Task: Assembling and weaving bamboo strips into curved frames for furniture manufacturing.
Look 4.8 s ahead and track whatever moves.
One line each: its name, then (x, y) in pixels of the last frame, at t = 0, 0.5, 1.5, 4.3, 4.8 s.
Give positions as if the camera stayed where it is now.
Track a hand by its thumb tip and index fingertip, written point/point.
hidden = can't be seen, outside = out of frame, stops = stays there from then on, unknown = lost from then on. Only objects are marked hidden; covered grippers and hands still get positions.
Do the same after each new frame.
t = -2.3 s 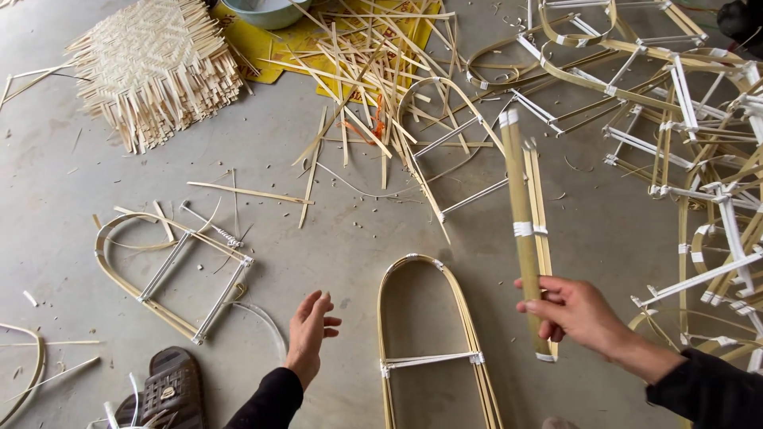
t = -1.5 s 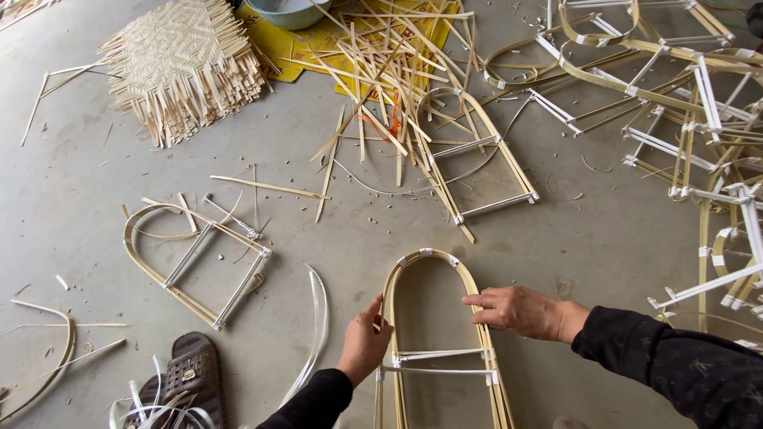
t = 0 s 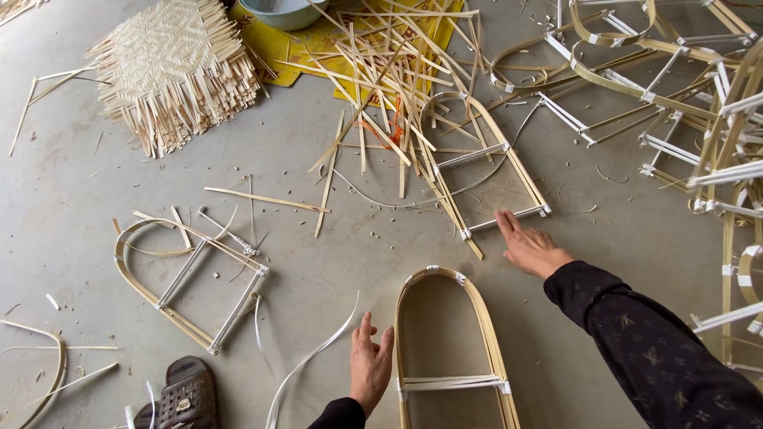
arched bamboo frame with white crossbars: (480, 164) (480, 164) (424, 293) (533, 360) (533, 360)
arched bamboo frame with white crossbars: hidden hidden hidden outside (726, 278)
left hand: (390, 329)/(367, 314) (377, 318)/(357, 303) (345, 259)/(349, 257) unknown
right hand: (509, 255)/(498, 210) (519, 261)/(502, 221) (489, 376)/(474, 367) outside (692, 383)/(671, 367)

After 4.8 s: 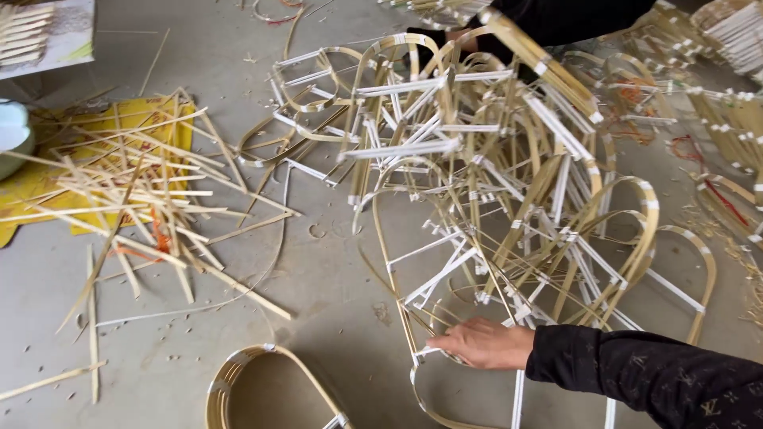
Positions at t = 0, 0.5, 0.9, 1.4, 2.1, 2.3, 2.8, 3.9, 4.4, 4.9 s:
arched bamboo frame with white crossbars: (439, 256) (413, 275) (413, 275) (397, 220) (263, 275) outside outside outside stops
arched bamboo frame with white crossbars: hidden (314, 335) (314, 335) (314, 335) (314, 335) (314, 335) (314, 335) (314, 335) (273, 272) outside
right hand: (453, 344)/(441, 340) (422, 263)/(426, 232) (404, 241)/(416, 210) (429, 184)/(429, 169) (347, 236)/(338, 212) (323, 379)/(312, 356) (325, 392)/(322, 357) (379, 234)/(377, 198) (368, 202)/(370, 181) (318, 395)/(316, 377)

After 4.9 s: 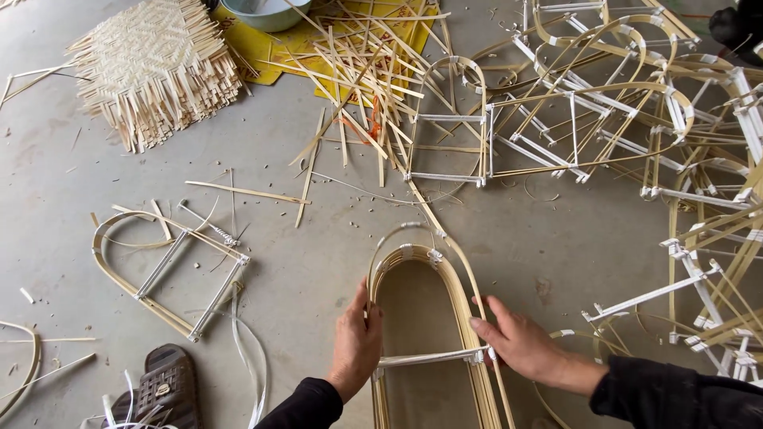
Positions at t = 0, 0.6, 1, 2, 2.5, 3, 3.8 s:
arched bamboo frame with white crossbars: hidden hidden hidden (633, 328) (492, 295) (430, 355) (424, 356)
left hand: (376, 309)/(368, 274) (371, 322)/(368, 289) (371, 320)/(361, 287) (356, 308)/(333, 288) (355, 281)/(367, 254) (368, 335)/(362, 299) (372, 338)/(359, 301)
right hand: (475, 316)/(470, 301) (473, 332)/(478, 303) (463, 333)/(472, 299) (586, 340)/(593, 336) (596, 269)/(545, 243) (469, 321)/(471, 283) (467, 323)/(471, 285)

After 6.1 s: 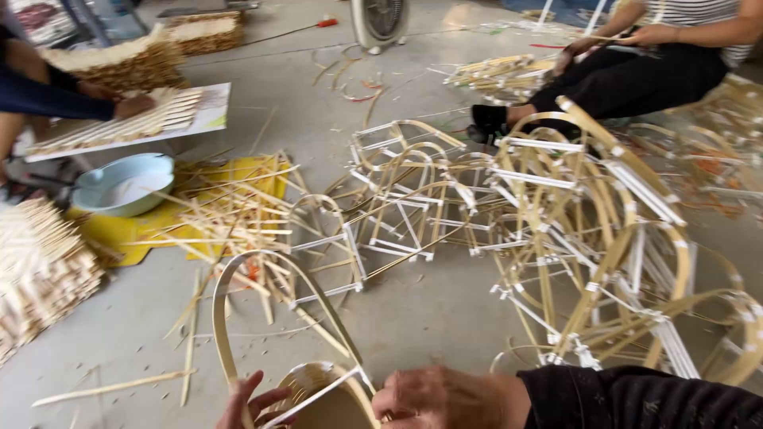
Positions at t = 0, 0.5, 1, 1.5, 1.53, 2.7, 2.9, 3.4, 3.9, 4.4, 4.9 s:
arched bamboo frame with white crossbars: (298, 363) outside outside outside outside outside outside outside outside hidden hidden
arched bamboo frame with white crossbars: hidden hidden hidden hidden hidden (538, 397) (524, 368) (436, 300) outside outside outside
left hand: (246, 376)/(257, 377) outside outside outside outside outside outside outside/(214, 414) outside outside outside
right hand: outside/(397, 428) (348, 385)/(354, 333) (366, 400)/(363, 368) (365, 408)/(363, 373) (365, 408)/(363, 373) (536, 420)/(540, 420) (497, 352)/(496, 344) (474, 214)/(467, 229) (331, 393)/(330, 368) (360, 394)/(356, 359) (367, 399)/(363, 366)

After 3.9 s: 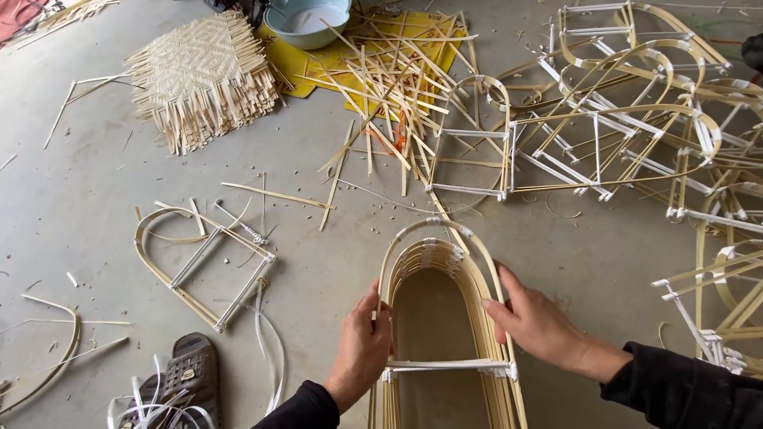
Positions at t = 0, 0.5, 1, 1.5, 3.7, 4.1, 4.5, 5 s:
arched bamboo frame with white crossbars: hidden hidden hidden hidden outside outside (529, 258) (468, 241)
left hand: (386, 314)/(380, 278) (390, 324)/(387, 286) (391, 327)/(389, 289) (390, 327)/(390, 292) (330, 287)/(319, 274) (366, 267)/(364, 249) (469, 295)/(439, 226) (393, 265)/(387, 227)
right hand: (483, 295)/(480, 269) (493, 304)/(498, 270) (496, 310)/(499, 279) (499, 311)/(499, 292) (743, 337)/(732, 327) (665, 383)/(662, 370) (534, 419)/(535, 410) (504, 417)/(510, 400)

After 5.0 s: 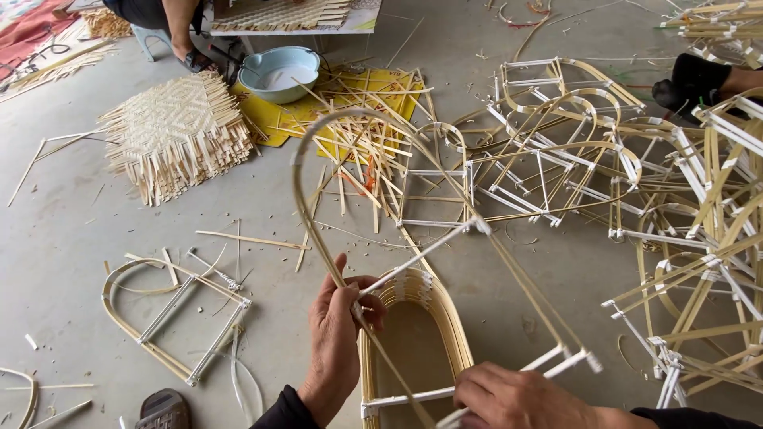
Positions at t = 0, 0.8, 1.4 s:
arched bamboo frame with white crossbars: (417, 262) (437, 340) (425, 372)
left hand: (351, 287)/(346, 255) (375, 339)/(368, 296) (359, 375)/(354, 329)
right hand: (462, 422)/(468, 407) (484, 283)/(485, 247) (466, 329)/(464, 291)

